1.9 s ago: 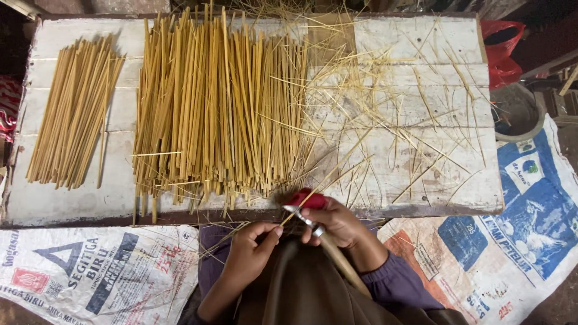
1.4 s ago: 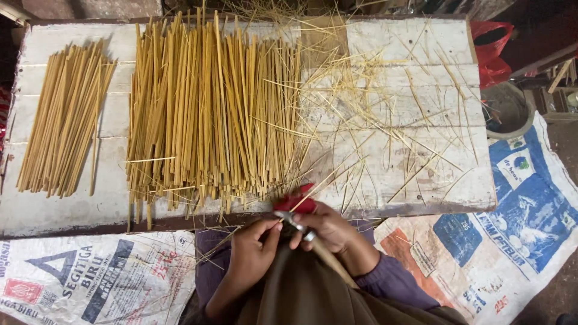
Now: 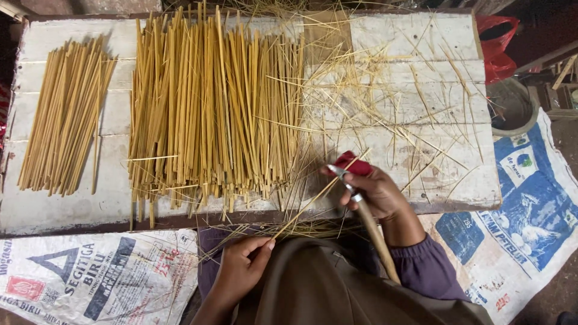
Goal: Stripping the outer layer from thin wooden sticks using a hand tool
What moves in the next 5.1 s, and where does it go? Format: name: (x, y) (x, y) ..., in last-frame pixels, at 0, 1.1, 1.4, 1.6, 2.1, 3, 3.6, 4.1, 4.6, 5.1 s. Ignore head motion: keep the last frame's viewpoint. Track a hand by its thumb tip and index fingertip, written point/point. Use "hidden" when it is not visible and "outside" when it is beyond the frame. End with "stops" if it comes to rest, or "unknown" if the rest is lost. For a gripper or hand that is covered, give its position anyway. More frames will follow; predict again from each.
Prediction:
wooden-handled knife: (368, 222) (327, 244) (377, 212) (340, 233) (357, 225) (252, 168) (288, 205) (381, 213) (402, 224) (389, 229)
thin wooden stick: (320, 194) (315, 185) (311, 201) (312, 186) (311, 194) (97, 127) hidden hidden hidden hidden
left hand: (271, 245)/(275, 241) (276, 229)/(278, 229) (264, 246)/(266, 246) (273, 228)/(270, 232) (254, 242)/(255, 241) (100, 173)/(98, 176) (93, 167)/(84, 170) (271, 171)/(276, 166) (342, 146)/(369, 116) (297, 132)/(296, 131)
right hand: (345, 178)/(332, 168) (298, 216)/(291, 209) (360, 167)/(349, 150) (317, 197)/(312, 175) (333, 187)/(319, 180) (193, 120)/(180, 110) (261, 166)/(242, 152) (373, 170)/(367, 155) (399, 182)/(394, 164) (377, 184)/(376, 173)

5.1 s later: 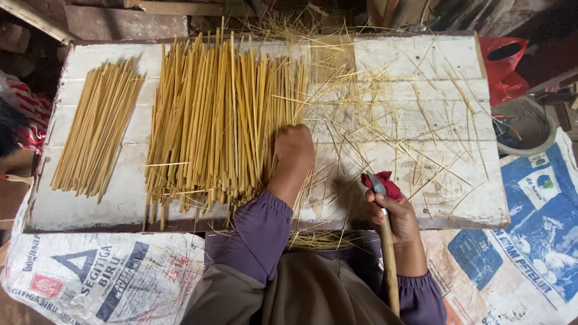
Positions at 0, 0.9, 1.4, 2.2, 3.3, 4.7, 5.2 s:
wooden-handled knife: (387, 242) (380, 237) (364, 240) (337, 249) (382, 227) (366, 236) (362, 242)
thin wooden stick: hidden (343, 195) (330, 191) (315, 201) (322, 207) (317, 207) (315, 207)
left hand: (302, 146)/(302, 145) (290, 203)/(262, 175) (293, 226)/(295, 219) (287, 233)/(291, 230) (281, 247)/(285, 243) (282, 243)/(280, 244) (283, 241)/(289, 238)
right hand: (377, 197)/(375, 186) (367, 181)/(354, 179) (346, 187)/(332, 181) (311, 213)/(299, 203) (359, 177)/(353, 170) (343, 190)/(336, 179) (338, 197)/(327, 184)

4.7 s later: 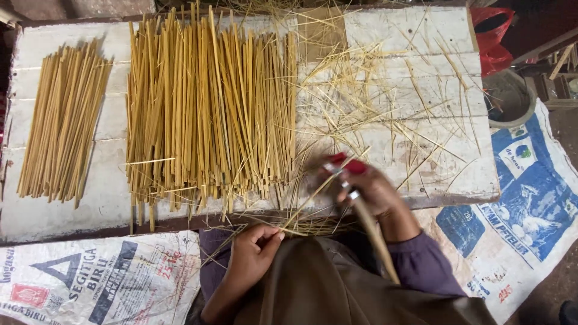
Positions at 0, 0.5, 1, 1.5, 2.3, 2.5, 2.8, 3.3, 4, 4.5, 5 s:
wooden-handled knife: (367, 221) (363, 228) (394, 205) (372, 215) (371, 214) (329, 240) (378, 209) (367, 217) (348, 230) (381, 218) (370, 230)
thin wooden stick: (314, 195) (312, 196) (314, 199) (316, 189) (308, 194) (315, 183) (313, 189) (308, 192) (291, 214) (279, 191) (253, 200)
left hand: (281, 235)/(279, 235) (282, 233)/(287, 229) (277, 236)/(278, 232) (280, 229)/(281, 225) (273, 231)/(273, 227) (279, 220)/(277, 213) (268, 232)/(267, 226) (266, 231)/(265, 223) (284, 226)/(287, 225) (272, 194)/(283, 186) (266, 192)/(275, 182)
right hand: (341, 176)/(333, 166) (337, 184)/(324, 171) (376, 152)/(365, 143) (349, 167)/(335, 153) (346, 170)/(334, 163) (300, 208)/(290, 198) (358, 161)/(347, 157) (340, 175)/(331, 166) (324, 191)/(318, 189) (368, 171)/(357, 152) (378, 161)/(338, 169)

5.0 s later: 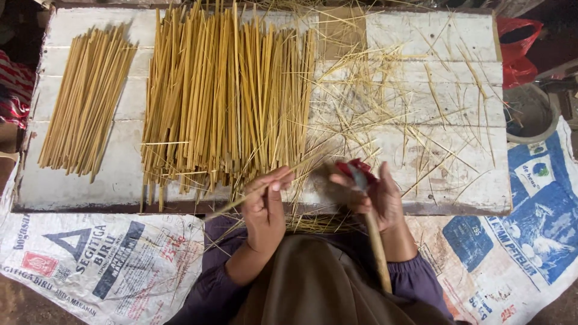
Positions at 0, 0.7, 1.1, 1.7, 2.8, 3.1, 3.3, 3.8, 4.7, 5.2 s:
wooden-handled knife: (374, 230) (334, 242) (371, 224) (335, 241) (387, 209) (353, 229) (365, 223) (339, 236) (381, 206) (382, 213)
thin wooden stick: (260, 188) (333, 183) (327, 184) (330, 187) (328, 190) (314, 195) (318, 191) (311, 193) (321, 193) (320, 197)
left hand: (274, 181)/(283, 172) (294, 217)/(298, 211) (285, 222)/(288, 213) (285, 226)/(287, 219) (278, 239)/(284, 230) (277, 236)/(284, 227) (277, 236)/(284, 228) (279, 235)/(286, 232) (278, 238)/(278, 235) (280, 235)/(278, 235)
right hand: (388, 162)/(347, 167) (309, 209)/(306, 208) (354, 172)/(349, 172) (313, 210)/(306, 200) (371, 158)/(357, 141) (327, 188)/(313, 172) (344, 176)/(331, 159) (316, 201)/(303, 186) (369, 158)/(356, 147) (364, 169)/(353, 154)

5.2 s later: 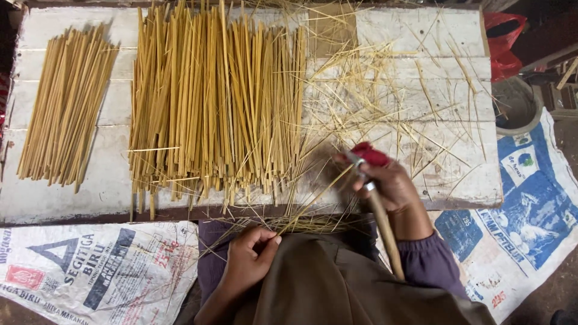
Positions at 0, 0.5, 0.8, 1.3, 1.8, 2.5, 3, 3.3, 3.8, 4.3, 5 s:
wooden-handled knife: (379, 213) (360, 221) (323, 241) (367, 219) (369, 221) (322, 240) (319, 243) (316, 244) (343, 233) (326, 241) (344, 237)
thin wooden stick: (316, 199) (312, 191) (301, 194) (303, 193) (308, 195) (284, 214) (283, 217) (286, 212) (283, 212) (286, 211) (241, 228)
left hand: (277, 239)/(275, 239) (273, 228)/(272, 228) (278, 216)/(275, 212) (264, 226)/(262, 226) (262, 232)/(262, 230) (277, 224)/(280, 218) (277, 223)/(279, 219) (276, 224)/(278, 221) (275, 224)/(276, 220) (278, 225)/(279, 222) (257, 220)/(253, 215)
right hand: (361, 169)/(349, 154) (336, 183)/(326, 165) (296, 215)/(288, 204) (352, 171)/(342, 154) (348, 173)/(336, 155) (295, 214)/(284, 203) (291, 221)/(284, 214) (291, 222)/(288, 214) (317, 194)/(305, 181) (299, 213)/(288, 201) (336, 184)/(302, 182)

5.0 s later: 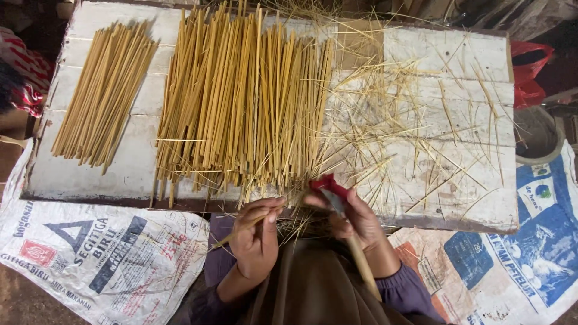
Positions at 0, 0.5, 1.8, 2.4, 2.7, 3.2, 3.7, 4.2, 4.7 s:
wooden-handled knife: (354, 244) (371, 238) (363, 231) (358, 233) (334, 238) (380, 217) (289, 154) (263, 170) (365, 235)
thin wooden stick: (257, 221) (325, 194) (329, 191) (323, 167) (325, 175) (307, 196) (148, 102) (116, 99) hidden
left hand: (274, 215)/(271, 209) (288, 229)/(292, 218) (267, 236)/(271, 233) (273, 215)/(273, 214) (276, 218)/(278, 217) (249, 240)/(251, 236) (137, 178)/(136, 178) (119, 156)/(108, 158) (239, 145)/(237, 141)
right hand: (351, 190)/(317, 185) (354, 186)/(343, 183) (340, 189)/(330, 184) (339, 182)/(325, 159) (304, 202)/(296, 192) (364, 169)/(351, 154) (247, 95)/(235, 82) (212, 127)/(197, 121) (351, 194)/(340, 180)

